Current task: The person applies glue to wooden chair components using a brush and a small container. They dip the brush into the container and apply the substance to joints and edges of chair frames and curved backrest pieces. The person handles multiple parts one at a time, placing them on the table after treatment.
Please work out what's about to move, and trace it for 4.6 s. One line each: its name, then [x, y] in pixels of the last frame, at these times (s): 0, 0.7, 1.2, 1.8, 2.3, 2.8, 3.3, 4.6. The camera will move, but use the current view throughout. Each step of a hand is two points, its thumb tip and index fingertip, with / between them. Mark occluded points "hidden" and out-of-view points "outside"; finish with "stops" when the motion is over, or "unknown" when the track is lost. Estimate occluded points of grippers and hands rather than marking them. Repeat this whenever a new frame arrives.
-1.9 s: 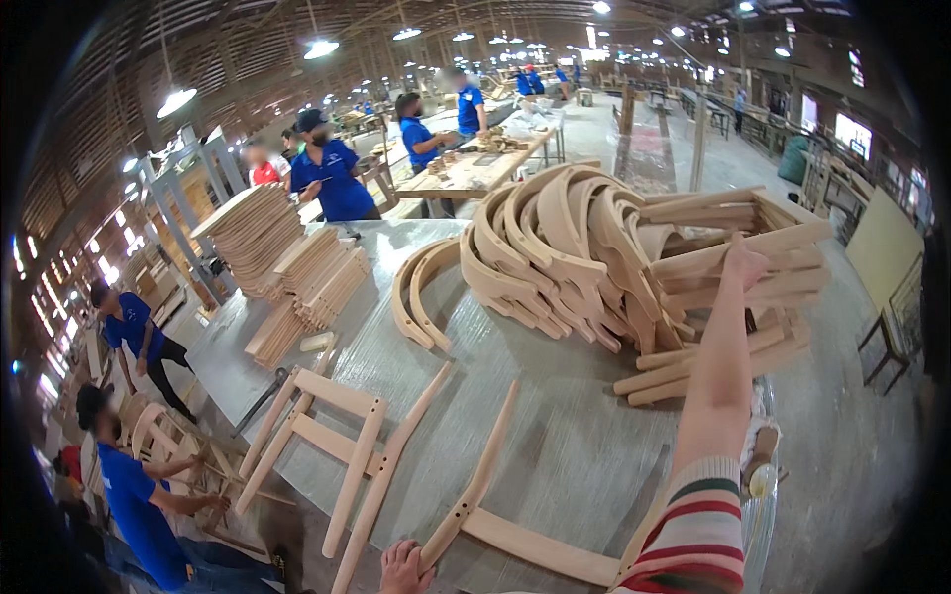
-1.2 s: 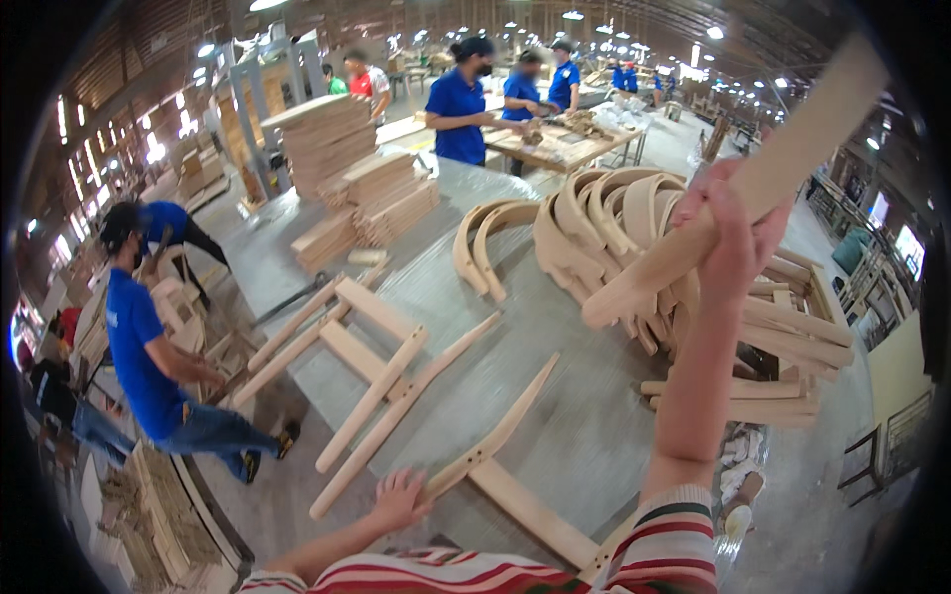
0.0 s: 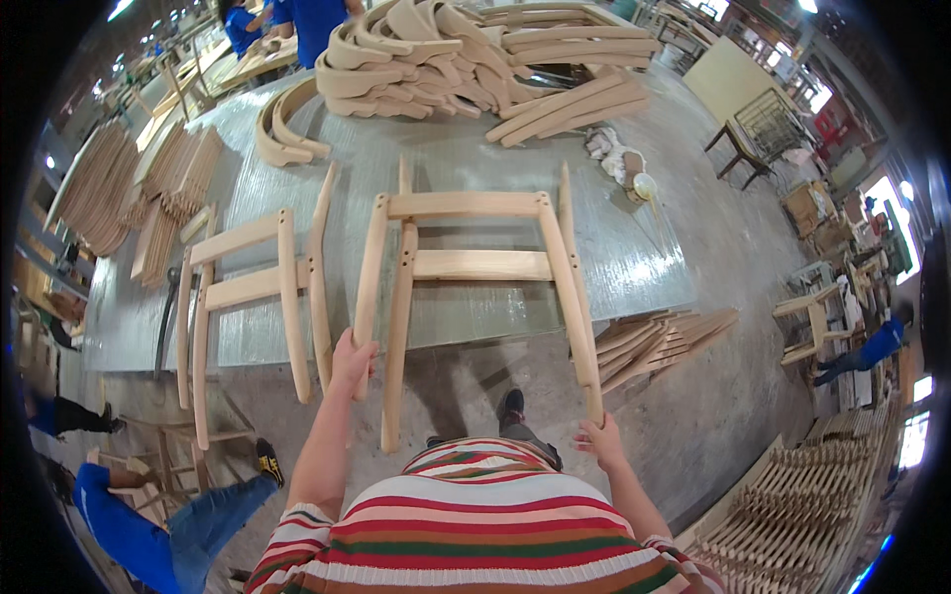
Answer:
left hand: [377, 344]/[368, 334] [393, 353]/[370, 339] [413, 419]/[391, 413] [409, 587]/[399, 582] [433, 582]/[424, 574] [427, 575]/[418, 569] [307, 527]/[303, 517] [250, 411]/[254, 409]
right hand: [584, 418]/[587, 416] [605, 357]/[604, 360] [584, 315]/[579, 297] [390, 452]/[375, 432] [335, 493]/[319, 477] [352, 443]/[343, 422] [348, 356]/[342, 333] [369, 341]/[371, 328]

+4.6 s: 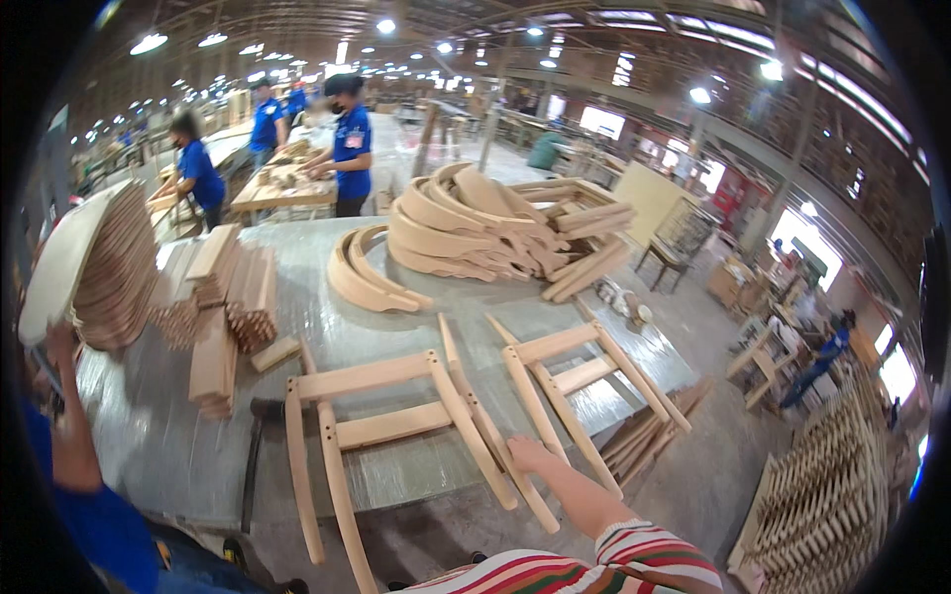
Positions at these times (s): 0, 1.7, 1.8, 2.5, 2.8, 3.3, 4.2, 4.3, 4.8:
left hand: [354, 560]/[353, 558] outside outside outside outside outside outside outside outside
right hand: [515, 456]/[509, 447] [522, 434]/[528, 432] [522, 435]/[528, 431] [521, 433]/[528, 427] [522, 437]/[529, 435] [484, 436]/[491, 421] [481, 431]/[489, 419] [484, 432]/[491, 421] [497, 437]/[505, 427]

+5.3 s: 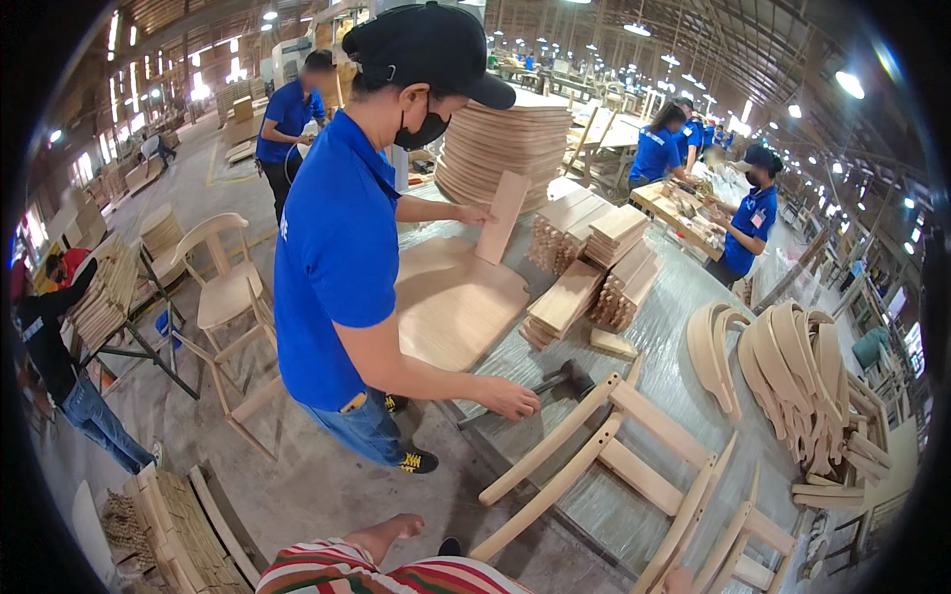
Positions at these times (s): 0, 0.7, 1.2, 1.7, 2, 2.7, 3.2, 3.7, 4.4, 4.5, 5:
small glue cup with brown flap: [810, 565] [810, 565] [810, 565] [810, 565] [810, 565] [810, 565] [810, 565] [810, 565] [808, 572] [809, 577] [806, 588]
left hand: [424, 534]/[428, 524] [430, 524]/[435, 516] [426, 555]/[434, 551] [449, 580]/[455, 578] outside outside outside [802, 575]/[798, 576] [804, 559]/[798, 563] [803, 563]/[798, 565] [797, 572]/[801, 573]
right hand: [668, 564]/[676, 564] [666, 562]/[672, 564] [671, 564]/[676, 565] outside outside unknown

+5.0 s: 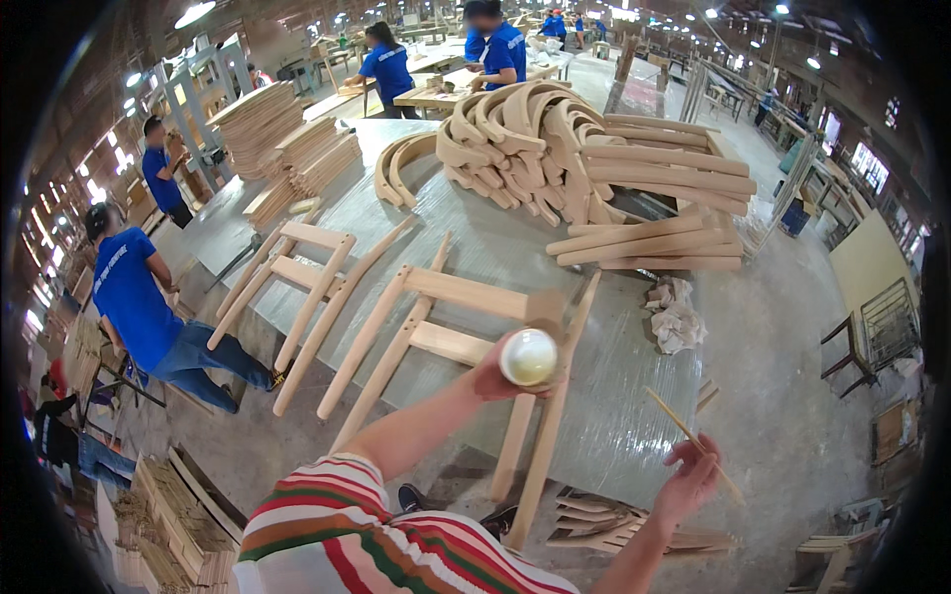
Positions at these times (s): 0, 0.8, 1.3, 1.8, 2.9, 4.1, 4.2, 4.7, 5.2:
small glue cup with brown flap: [529, 356] [252, 369] [259, 332] [306, 307] [365, 317] [361, 351] stops
thin wooden glue brush: [694, 443] [303, 363] [320, 323] [367, 301] [444, 252] [430, 241] [430, 243] [421, 244] [416, 249]
left hand: [527, 337]/[557, 343] [252, 342]/[275, 335] [250, 319]/[266, 308] [290, 300]/[313, 291] [350, 316]/[373, 313] [347, 347]/[372, 347] stops
right hand: [707, 455]/[699, 442] [294, 366]/[293, 367] [310, 322]/[311, 327] [366, 295]/[364, 300] [432, 253]/[434, 255] [418, 246]/[424, 251] [418, 249]/[425, 254] [414, 249]/[418, 250] [406, 253]/[413, 256]

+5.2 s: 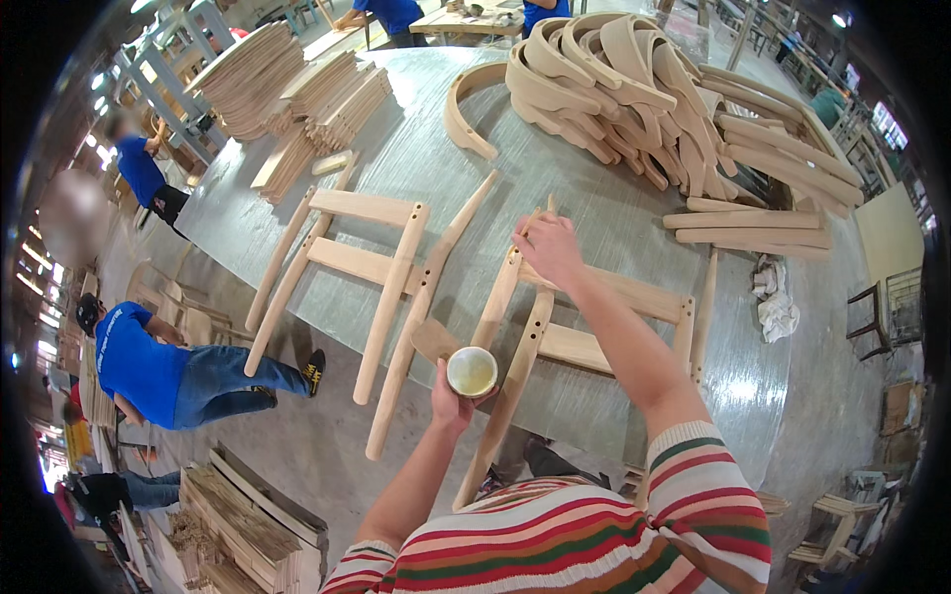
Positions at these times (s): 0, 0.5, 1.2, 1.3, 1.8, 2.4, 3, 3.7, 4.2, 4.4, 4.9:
small glue cup with brown flap: [471, 371] [472, 371] [438, 356] [435, 362] [464, 351] [518, 323] [503, 334] [517, 331] [510, 393] stops
thin wooden glue brush: [526, 230] [523, 237] [530, 359] [537, 371] [557, 359] [598, 326] [584, 336] [589, 337] [599, 317] [588, 317] [586, 307]
left hand: [439, 360]/[471, 353] [440, 359]/[471, 353] [388, 343]/[400, 319] [382, 352]/[391, 323] [412, 341]/[424, 314] [479, 316]/[507, 304] [457, 319]/[472, 303] [478, 319]/[504, 309] [478, 375]/[507, 369] [475, 383]/[504, 378] [474, 384]/[504, 379]
right hand: [515, 238]/[521, 239] [513, 243]/[517, 242] [509, 358]/[513, 360] [516, 369]/[518, 372] [559, 350]/[557, 355] [595, 318]/[596, 325] [580, 329]/[581, 335] [590, 329]/[590, 337] [591, 311]/[594, 316] [576, 313]/[582, 317] [574, 304]/[581, 304]

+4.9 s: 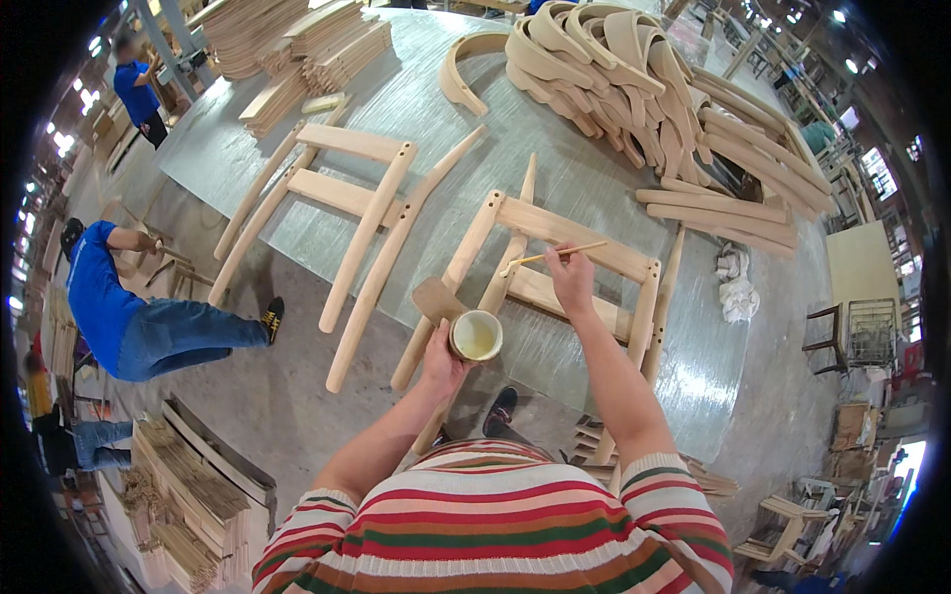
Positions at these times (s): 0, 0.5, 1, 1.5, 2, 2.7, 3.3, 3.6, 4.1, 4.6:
small glue cup with brown flap: [475, 336] [472, 337] [468, 339] [472, 337] [468, 338] [463, 338] [465, 319] [512, 296] [599, 288] [603, 277]
thin wooden glue brush: [556, 254] [522, 245] [551, 259] [555, 256] [522, 251] [551, 271] [571, 279] [596, 303] [680, 324] [676, 318]
left hand: [440, 320]/[469, 319] [443, 323]/[463, 321] [440, 322]/[463, 322] [441, 321]/[466, 321] [440, 323]/[462, 321] [436, 322]/[461, 322] [435, 304]/[461, 303] [476, 273]/[490, 264] [566, 260]/[575, 237] [577, 249]/[588, 248]
right hand: [545, 250]/[552, 252] [517, 246]/[523, 249] [548, 250]/[550, 256] [546, 251]/[547, 257] [514, 257]/[521, 255] [550, 260]/[550, 268] [571, 274]/[571, 277] [579, 302]/[582, 306] [676, 318]/[670, 319] [679, 312]/[676, 317]

